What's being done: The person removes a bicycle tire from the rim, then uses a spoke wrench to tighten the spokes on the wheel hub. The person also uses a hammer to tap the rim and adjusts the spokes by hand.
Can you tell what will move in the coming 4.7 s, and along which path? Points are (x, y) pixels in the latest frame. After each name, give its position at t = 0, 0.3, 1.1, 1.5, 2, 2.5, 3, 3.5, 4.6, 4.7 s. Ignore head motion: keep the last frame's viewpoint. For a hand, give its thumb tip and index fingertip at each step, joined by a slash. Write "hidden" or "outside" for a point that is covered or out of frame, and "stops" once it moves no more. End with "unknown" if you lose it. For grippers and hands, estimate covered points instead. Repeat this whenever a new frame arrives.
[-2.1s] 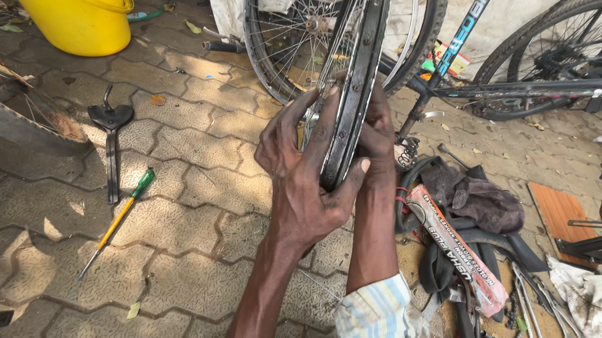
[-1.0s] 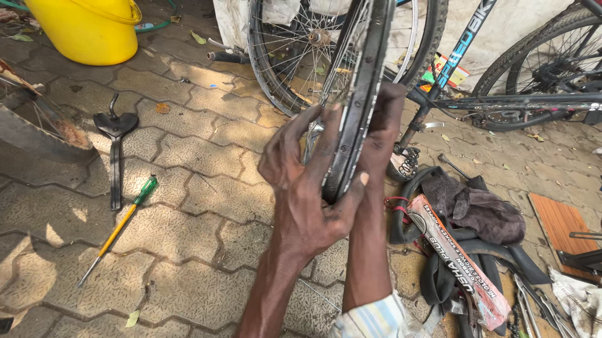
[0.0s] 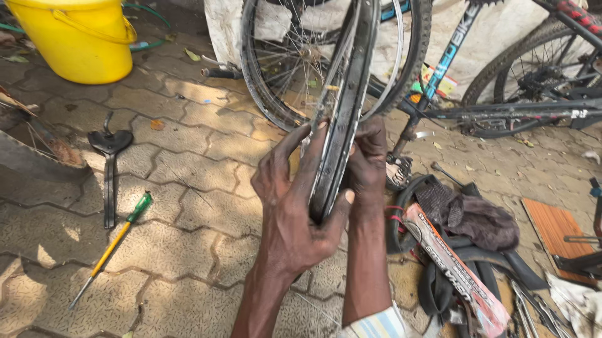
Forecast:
bicycle wheel without tire: (337, 131) (334, 129) (330, 150) (331, 142) (338, 142) (343, 142) (340, 142) (344, 139) stops
left hand: (345, 200)/(319, 127) (346, 171)/(320, 92) (368, 197)/(329, 130) (347, 202)/(317, 139) (360, 200)/(329, 146) (364, 202)/(335, 148) (366, 204)/(334, 148) (361, 203)/(332, 147) (341, 223)/(325, 165) (344, 229)/(327, 176)
right hand: (345, 138)/(358, 135) (341, 134)/(349, 108) (343, 153)/(349, 134) (323, 148)/(331, 132) (335, 148)/(342, 126) (335, 157)/(355, 136) (363, 148)/(338, 134) (337, 162)/(358, 158) (379, 141)/(387, 116) (359, 134)/(375, 109)

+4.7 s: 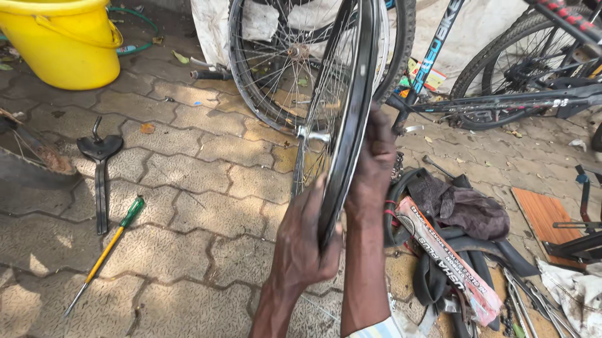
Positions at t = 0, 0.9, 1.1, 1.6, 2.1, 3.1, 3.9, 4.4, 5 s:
bicycle wheel without tire: (336, 137) (323, 137) (320, 138) (320, 136) (327, 137) (322, 136) (327, 138) stops
round silver spoke wrench: (364, 121) (319, 126) (318, 126) (314, 126) hidden hidden hidden hidden hidden
left hand: (337, 224)/(317, 172) (346, 188)/(308, 134) (342, 190)/(304, 136) (341, 188)/(307, 138) (346, 192)/(314, 141) (336, 191)/(305, 138) (328, 198)/(301, 151) (337, 198)/(313, 148) (339, 207)/(314, 157)
right hand: (348, 130)/(363, 105) (340, 131)/(314, 126) (356, 154)/(340, 135) (304, 153)/(303, 131) (339, 129)/(327, 122) (320, 142)/(332, 139) (351, 100)/(332, 100) (331, 110)/(353, 114) (326, 109)/(319, 108)

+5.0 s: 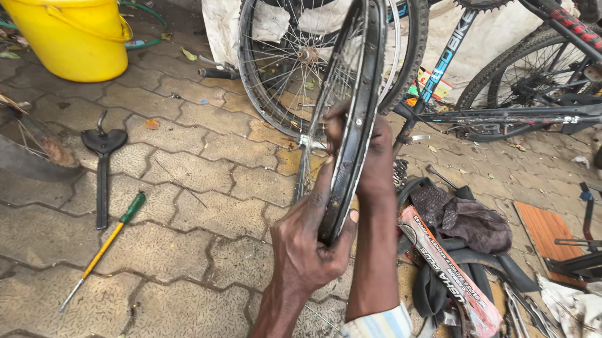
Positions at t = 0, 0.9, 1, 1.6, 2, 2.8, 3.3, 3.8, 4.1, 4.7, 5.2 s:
bicycle wheel without tire: (339, 146) (332, 144) (336, 147) (337, 151) (338, 143) (317, 139) (328, 141) (338, 144) (341, 145) (334, 143) (271, 149)
left hand: (343, 215)/(321, 163) (337, 210)/(308, 161) (343, 213)/(317, 166) (349, 210)/(316, 156) (360, 172)/(333, 105) (335, 187)/(304, 125) (340, 207)/(310, 152) (347, 215)/(327, 155) (348, 215)/(325, 156) (347, 205)/(318, 148) (254, 190)/(228, 127)
right hand: (335, 114)/(327, 113) (315, 130)/(348, 107) (332, 110)/(346, 107) (338, 126)/(363, 130) (356, 146)/(360, 133) (348, 140)/(356, 126) (337, 149)/(341, 133) (347, 155)/(341, 140) (366, 141)/(347, 132) (331, 152)/(346, 154) (361, 184)/(355, 184)

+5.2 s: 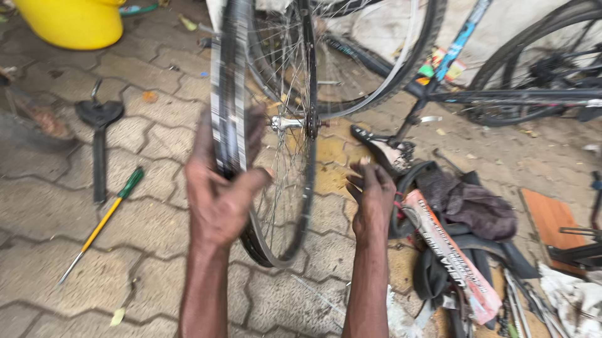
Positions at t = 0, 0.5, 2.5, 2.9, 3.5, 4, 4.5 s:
bicycle wheel without tire: (275, 122) (235, 174) (292, 184) stops
black long-handled freewheel tool: (100, 133) (100, 133) (100, 133) (100, 133) (104, 140) (171, 198) (202, 204)
yellow screwdriver with green handle: (104, 221) (104, 221) (104, 221) (95, 227) (105, 235) stops
dark purple-grey rag: (468, 206) (468, 206) (482, 185) (478, 185) (471, 184) (464, 184) (464, 184)
left hand: (255, 168)/(229, 99) (183, 226)/(135, 199) (242, 247)/(188, 267) (121, 160)/(68, 154) (118, 169)/(113, 178) (183, 208)/(194, 211) (319, 270)/(318, 264)
right hand: (366, 166)/(360, 165) (344, 208)/(350, 212) (485, 198)/(493, 192) (348, 231)/(357, 208) (344, 245)/(346, 208) (313, 264)/(324, 227) (317, 213)/(284, 209)

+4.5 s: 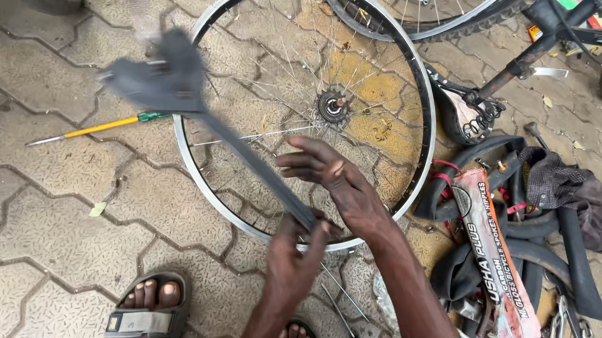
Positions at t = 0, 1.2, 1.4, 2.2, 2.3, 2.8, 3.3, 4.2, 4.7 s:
black long-handled freewheel tool: (202, 115) (370, 213) (370, 212) (401, 207) (408, 206) (389, 222) (387, 223) (374, 223) (397, 225)
left hand: (321, 227)/(323, 219) (316, 105)/(310, 100) (313, 97)/(310, 103) (308, 115)/(298, 114) (294, 102)/(290, 102) (314, 95)/(305, 96) (311, 122)/(301, 111) (324, 102)/(315, 76) (303, 102)/(296, 109)
right hand: (328, 161)/(291, 145) (363, 231)/(374, 217) (363, 229)/(374, 216) (394, 216)/(399, 210) (394, 216)/(398, 215) (377, 236)/(382, 228) (376, 238)/(380, 232) (364, 237)/(368, 231) (386, 243)/(392, 233)

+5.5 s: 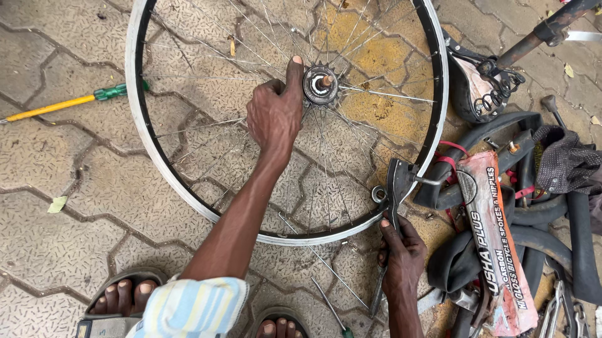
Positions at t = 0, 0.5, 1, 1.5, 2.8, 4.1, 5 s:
black long-handled freewheel tool: (393, 207) (393, 204) (391, 207) (396, 212) (408, 217) (345, 149) (351, 133)
left hand: (296, 65)/(288, 105) (309, 123)/(286, 100) (316, 72)/(297, 44) (303, 76)/(293, 84) (302, 69)/(295, 71) (299, 117)/(299, 112) (328, 133)/(317, 123)
right hand: (383, 224)/(386, 214) (382, 222)/(385, 213) (381, 223)/(383, 214) (386, 231)/(386, 220) (397, 236)/(395, 228) (347, 175)/(359, 161) (355, 156)/(367, 139)

